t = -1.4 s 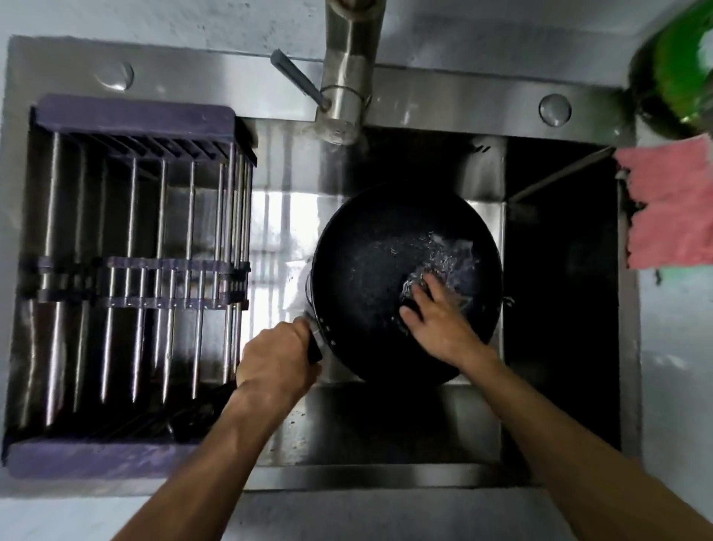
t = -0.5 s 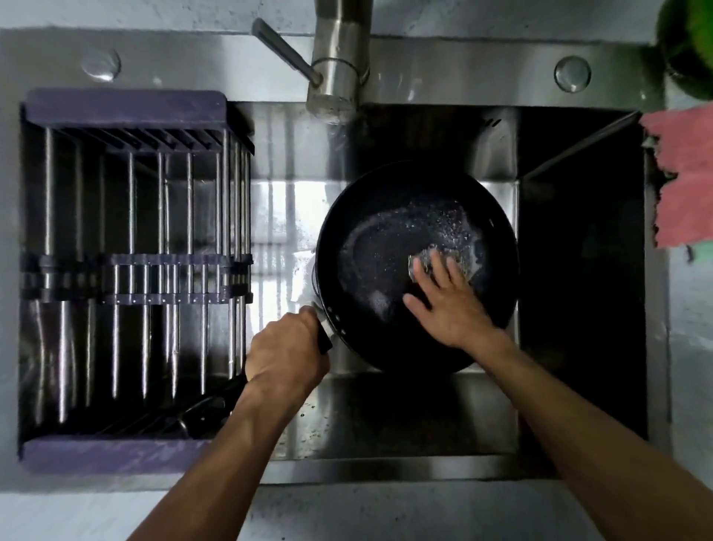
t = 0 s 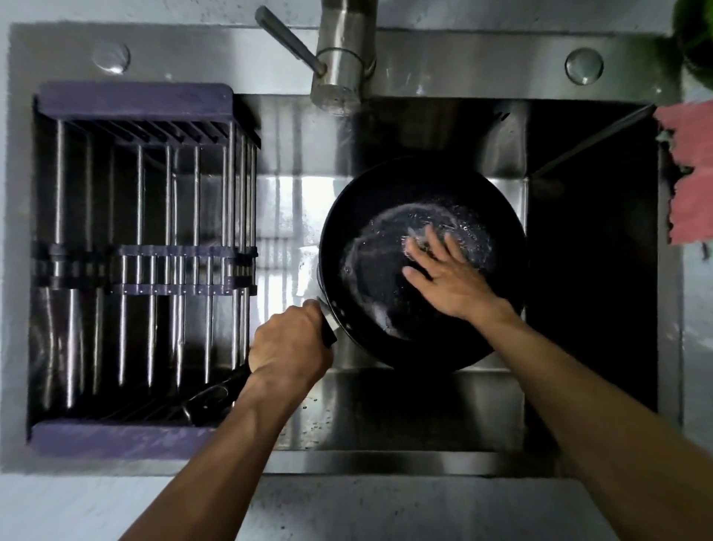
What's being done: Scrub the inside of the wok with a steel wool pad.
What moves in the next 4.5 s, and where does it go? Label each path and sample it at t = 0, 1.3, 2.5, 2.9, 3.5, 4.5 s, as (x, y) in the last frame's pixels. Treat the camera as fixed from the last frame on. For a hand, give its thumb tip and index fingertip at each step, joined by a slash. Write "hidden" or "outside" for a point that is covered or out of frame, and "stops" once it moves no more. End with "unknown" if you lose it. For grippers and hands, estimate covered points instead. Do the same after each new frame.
steel wool pad: (429, 243) (386, 254) (408, 218) (419, 235) (470, 233) (477, 291)
right hand: (394, 285)/(399, 251) (391, 289)/(395, 250) (384, 248)/(402, 220) (374, 243)/(394, 212) (429, 250)/(444, 215) (426, 330)/(440, 319)

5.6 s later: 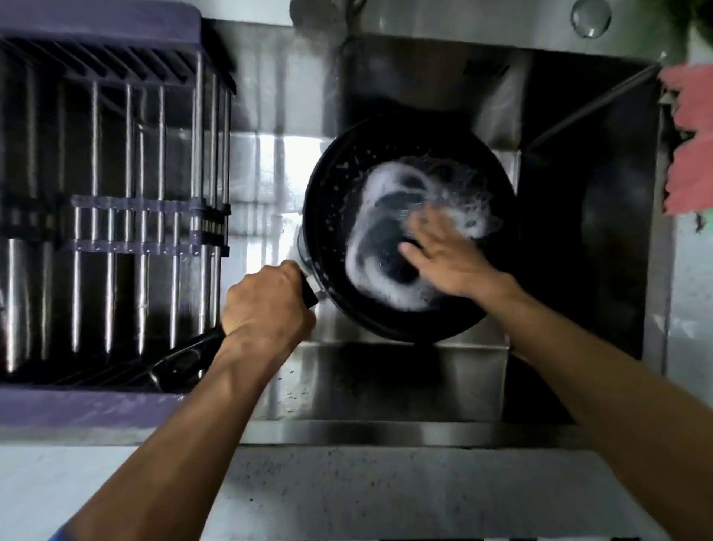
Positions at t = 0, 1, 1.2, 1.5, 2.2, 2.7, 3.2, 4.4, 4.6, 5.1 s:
steel wool pad: (429, 220) (388, 322) (452, 307) (415, 226) (384, 258) (410, 198) (366, 149) (382, 168) (448, 185) (484, 201)
right hand: (400, 261)/(407, 227) (396, 332)/(391, 315) (410, 325)/(420, 300) (371, 269)/(378, 234) (366, 281)/(363, 258) (380, 236)/(384, 207) (338, 195)/(360, 150) (372, 220)/(372, 176) (424, 233)/(431, 192) (442, 259)/(459, 220)

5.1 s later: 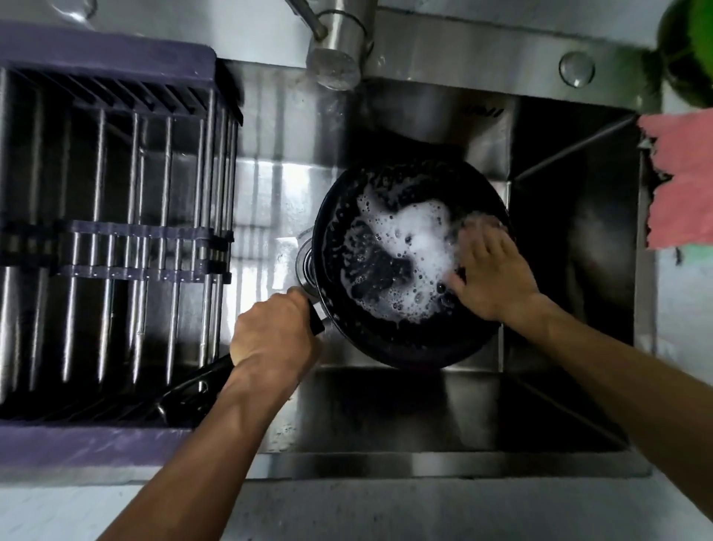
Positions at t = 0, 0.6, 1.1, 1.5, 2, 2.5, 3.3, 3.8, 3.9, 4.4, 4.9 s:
steel wool pad: (477, 229) (429, 263) (365, 260) (330, 220) (427, 189) (406, 173) (462, 285) (439, 264) (401, 222) (356, 194) (434, 192)
right hand: (437, 284)/(453, 246) (388, 305)/(397, 267) (349, 292)/(347, 263) (315, 242)/(319, 224) (383, 215)/(403, 188) (371, 206)/(402, 164) (426, 304)/(446, 276) (402, 279)/(413, 244) (367, 251)/(381, 215) (338, 209)/(364, 179) (409, 218)/(432, 180)

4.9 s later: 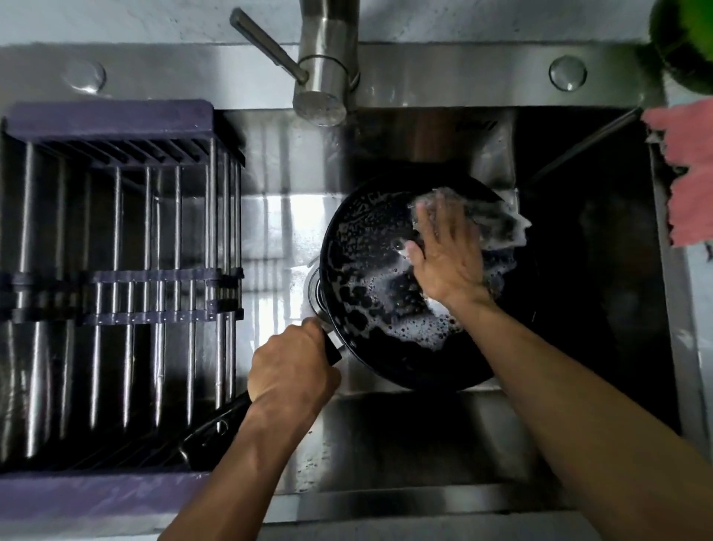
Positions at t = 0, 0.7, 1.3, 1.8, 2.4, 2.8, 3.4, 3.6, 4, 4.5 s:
steel wool pad: (440, 210) (413, 347) (376, 297) (446, 259) (362, 215) (345, 245) (492, 214) (483, 202) (463, 337) (431, 365)
left hand: (323, 359)/(315, 330) (309, 355)/(310, 333) (319, 357)/(313, 332) (324, 357)/(315, 333) (325, 360)/(316, 333) (325, 358)/(316, 331) (332, 360)/(317, 333) (327, 357)/(318, 335) (312, 354)/(314, 332) (315, 354)/(313, 333)
right hand: (417, 237)/(436, 197) (427, 357)/(419, 330) (376, 313)/(369, 281) (414, 287)/(422, 256) (332, 241)/(348, 217) (326, 253)/(341, 223) (458, 250)/(467, 209) (457, 248)/(463, 210) (451, 353)/(461, 346) (445, 357)/(436, 358)

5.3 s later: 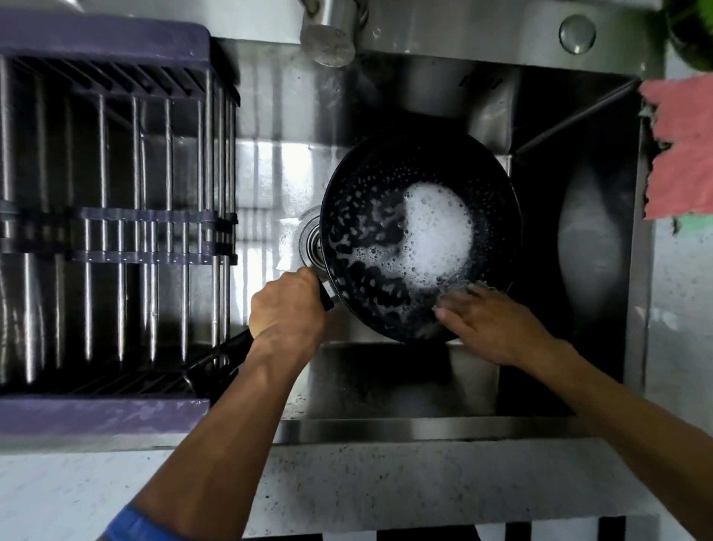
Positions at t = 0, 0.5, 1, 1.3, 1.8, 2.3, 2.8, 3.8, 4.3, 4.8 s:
steel wool pad: (457, 297) (369, 256) (436, 241) (434, 236) (388, 250) (436, 226) (399, 256) (477, 274) (453, 163) (441, 155)
left hand: (304, 302)/(305, 283) (311, 308)/(306, 283) (314, 308)/(306, 284) (312, 309)/(306, 287) (314, 308)/(308, 287) stops
right hand: (423, 315)/(415, 308) (368, 283)/(359, 253) (398, 278)/(402, 255) (410, 255)/(417, 230) (369, 261)/(374, 229) (405, 252)/(416, 218) (365, 274)/(372, 256) (448, 308)/(451, 307) (406, 184)/(443, 154) (433, 203)/(449, 152)

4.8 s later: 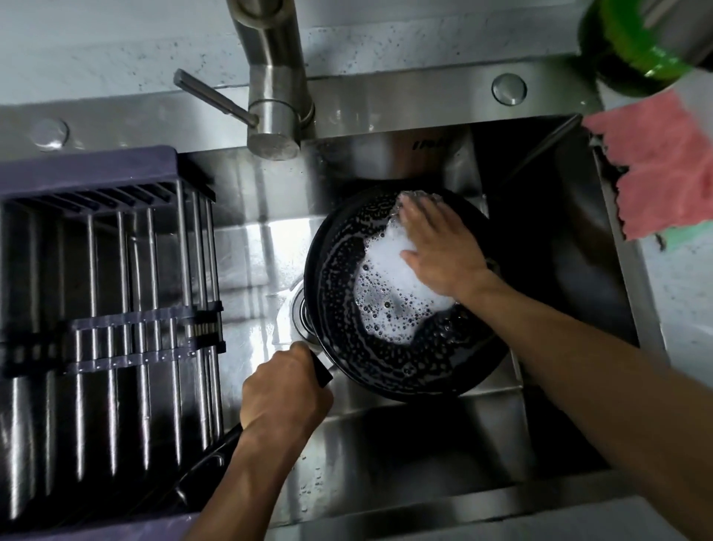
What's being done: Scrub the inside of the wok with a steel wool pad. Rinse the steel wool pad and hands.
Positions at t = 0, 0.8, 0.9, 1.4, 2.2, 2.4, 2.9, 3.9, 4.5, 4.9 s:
black wok: (409, 292) (406, 291) (408, 291) (406, 293) (380, 310) stops
steel wool pad: (414, 206) (419, 268) (389, 272) (443, 315) (488, 272) (490, 275) (519, 191) (453, 311) (338, 249) (354, 242)
metal faucet lever: (214, 97) (214, 97) (214, 97) (214, 97) (206, 102) (205, 126) (218, 123) stops
curved steel faucet spout: (682, 28) (682, 28) (682, 28) (682, 28) (682, 28) (682, 28) outside hidden hidden hidden
left hand: (315, 378)/(308, 356) (316, 375)/(308, 353) (314, 377)/(306, 357) (299, 390)/(289, 358) (227, 115)/(203, 86) (222, 144)/(208, 135) (450, 197)/(463, 189) (426, 296)/(440, 270) (344, 258)/(407, 257) (369, 264)/(378, 230)
right hand: (417, 251)/(421, 203) (381, 290)/(383, 266) (370, 297)/(370, 266) (453, 321)/(434, 302) (508, 274)/(515, 236) (507, 282)/(504, 246) (512, 170)/(501, 171) (476, 329)/(456, 253) unknown

